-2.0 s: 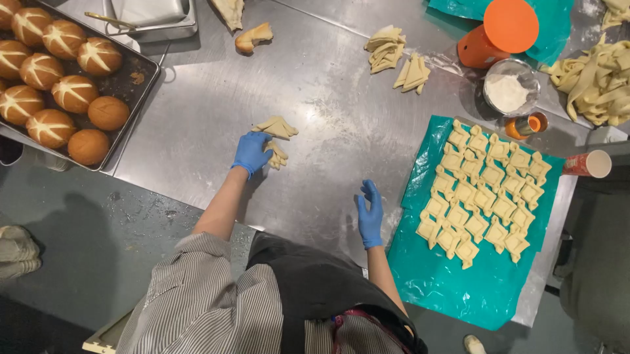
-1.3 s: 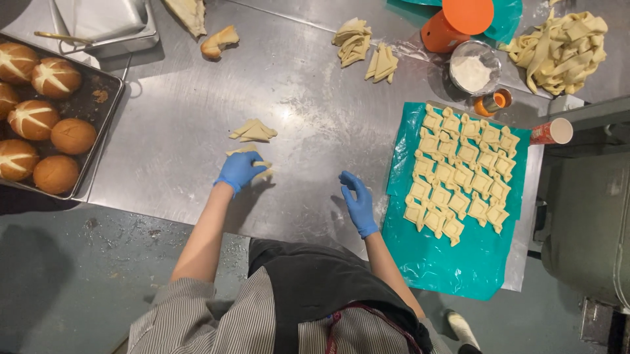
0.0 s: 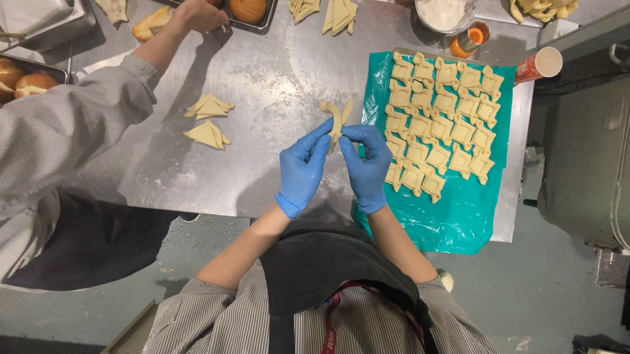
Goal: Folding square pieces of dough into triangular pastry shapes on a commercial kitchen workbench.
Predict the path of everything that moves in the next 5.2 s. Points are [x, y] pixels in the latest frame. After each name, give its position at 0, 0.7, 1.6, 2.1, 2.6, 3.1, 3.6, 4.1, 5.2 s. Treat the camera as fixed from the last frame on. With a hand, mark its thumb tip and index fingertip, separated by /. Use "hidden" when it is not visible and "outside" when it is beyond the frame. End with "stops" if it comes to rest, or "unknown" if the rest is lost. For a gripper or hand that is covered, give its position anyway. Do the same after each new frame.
pale pastry dough piece: [337, 122] [334, 125] [322, 134] [312, 150] [317, 148] [314, 155] [302, 158] [299, 160] [294, 175]
left hand: [327, 140]/[328, 123] [323, 133]/[322, 119] [316, 136]/[310, 123] [308, 143]/[298, 139] [312, 148]/[306, 146] [304, 155]/[297, 142] [297, 147]/[291, 136] [290, 159]/[291, 145] [286, 178]/[292, 174]
right hand: [342, 140]/[343, 134] [350, 135]/[349, 130] [328, 139]/[334, 125] [322, 145]/[322, 134] [326, 146]/[326, 135] [324, 151]/[322, 140] [310, 150]/[308, 143] [308, 161]/[306, 148] [300, 181]/[296, 174]

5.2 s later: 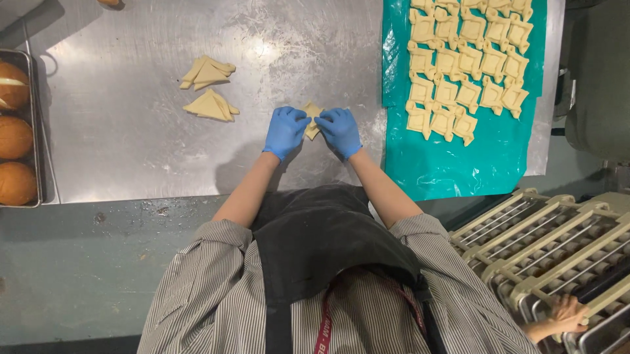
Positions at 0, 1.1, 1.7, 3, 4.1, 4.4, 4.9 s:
pale pastry dough piece: [312, 121] [312, 117] [318, 125] [317, 117] [334, 128] [399, 119] [472, 125]
left hand: [303, 126]/[310, 120] [312, 140]/[310, 134] [315, 113]/[313, 110] [310, 138]/[311, 117] [330, 124]/[331, 117] [356, 109]/[356, 86] [327, 123]/[322, 108]
right hand: [319, 127]/[315, 119] [314, 141]/[317, 133] [321, 115]/[324, 111] [322, 142]/[320, 121] [324, 135]/[328, 122] [397, 123]/[397, 118] [467, 126]/[471, 119]

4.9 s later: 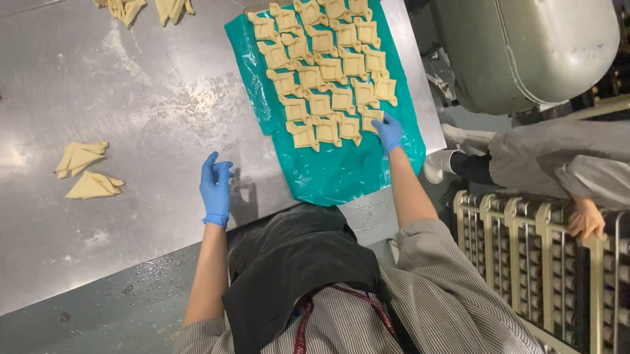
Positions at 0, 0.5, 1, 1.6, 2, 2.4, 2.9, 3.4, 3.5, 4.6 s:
pale pastry dough piece: [371, 119] [378, 121] [387, 115] [382, 118] [368, 122] stops
pale pastry dough piece: [82, 157] [82, 157] [82, 157] [82, 157] [82, 157] [82, 157] [89, 152] [173, 163] [192, 158] [198, 153]
left hand: [225, 167]/[216, 154] [216, 177]/[207, 167] [193, 182]/[186, 172] [189, 181]/[184, 171] [108, 189]/[100, 185] [79, 158]/[72, 155] [110, 153]/[92, 143] [190, 164]/[184, 154] [204, 169]/[199, 157] [206, 159]/[207, 152]
right hand: [372, 119]/[374, 112] [381, 118]/[386, 110] [392, 113]/[397, 108] [388, 115]/[394, 109] [384, 108]/[401, 99] [255, 145]/[253, 130] [251, 158]/[249, 145] [202, 168]/[201, 163] [209, 166]/[214, 163] [218, 153]/[218, 149]

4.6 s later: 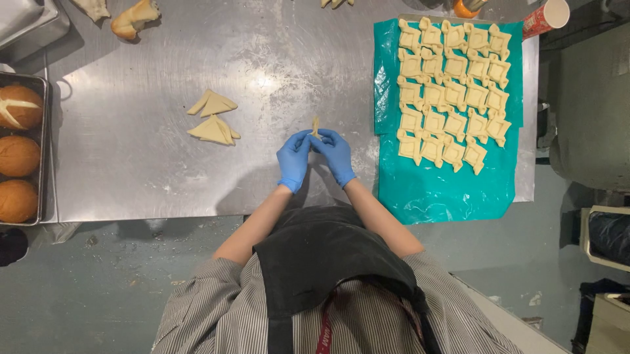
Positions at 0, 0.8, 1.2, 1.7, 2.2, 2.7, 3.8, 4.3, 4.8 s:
pale pastry dough piece: [316, 128] [312, 138] [314, 144] [314, 156] [312, 151] [312, 149] [313, 149] [312, 154] [316, 154]
left hand: [308, 136]/[309, 130] [300, 135]/[291, 130] [302, 139]/[296, 129] [306, 148]/[307, 145] [305, 163]/[309, 157] [308, 170]/[311, 160] [313, 167]/[310, 160] [310, 142]/[306, 139] [309, 161]/[310, 149]
right hand: [319, 135]/[318, 131] [320, 137]/[328, 132] [323, 144]/[329, 135] [321, 147]/[322, 142] [321, 163]/[318, 157] [322, 167]/[314, 159] [315, 165]/[317, 156] [316, 143]/[318, 137] [318, 167]/[317, 148]

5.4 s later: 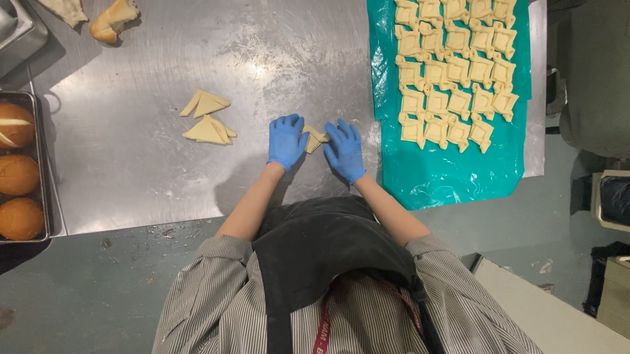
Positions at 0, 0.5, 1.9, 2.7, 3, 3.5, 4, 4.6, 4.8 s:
pale pastry dough piece: [314, 139] [316, 138] [495, 134] [499, 135] [503, 133] [516, 134] stops
pale pastry dough piece: [207, 131] [207, 131] [207, 131] [207, 131] [207, 131] [207, 131] [207, 131] [231, 124] [232, 125]
left hand: [306, 131]/[299, 111] [308, 131]/[309, 126] [327, 138]/[327, 140] [335, 137]/[335, 139] [339, 138]/[339, 139] [337, 138]/[338, 148] [284, 125]/[286, 115] [228, 126]/[216, 114] [227, 124]/[215, 110]
right hand: [322, 148]/[324, 128] [326, 138]/[332, 115] [498, 131]/[499, 128] [504, 136]/[510, 129] [507, 133]/[512, 126] [482, 122]/[502, 111] [341, 151]/[342, 129] stops

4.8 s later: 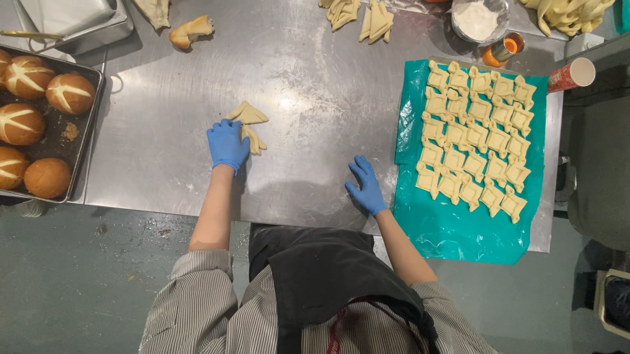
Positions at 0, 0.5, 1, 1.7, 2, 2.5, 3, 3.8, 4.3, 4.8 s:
pale pastry dough piece: [251, 139] [250, 139] [248, 134] [335, 148] [337, 147] [334, 154] [333, 156] [330, 162] stops
left hand: [247, 137]/[240, 122] [245, 135]/[245, 125] [245, 140]/[244, 132] [327, 163]/[328, 150] [329, 157]/[329, 149] [325, 156]/[328, 150] [325, 155]/[327, 152] [325, 158]/[321, 152] [325, 163]/[320, 157] [323, 162]/[317, 159]
right hand: [346, 182]/[350, 162] [346, 183]/[349, 162] [347, 180]/[350, 160] [335, 157]/[336, 156] [334, 159]/[336, 155] [334, 158]/[337, 156] [338, 157]/[338, 156] [340, 160]/[343, 153] [340, 163]/[345, 155] [343, 165]/[348, 159]

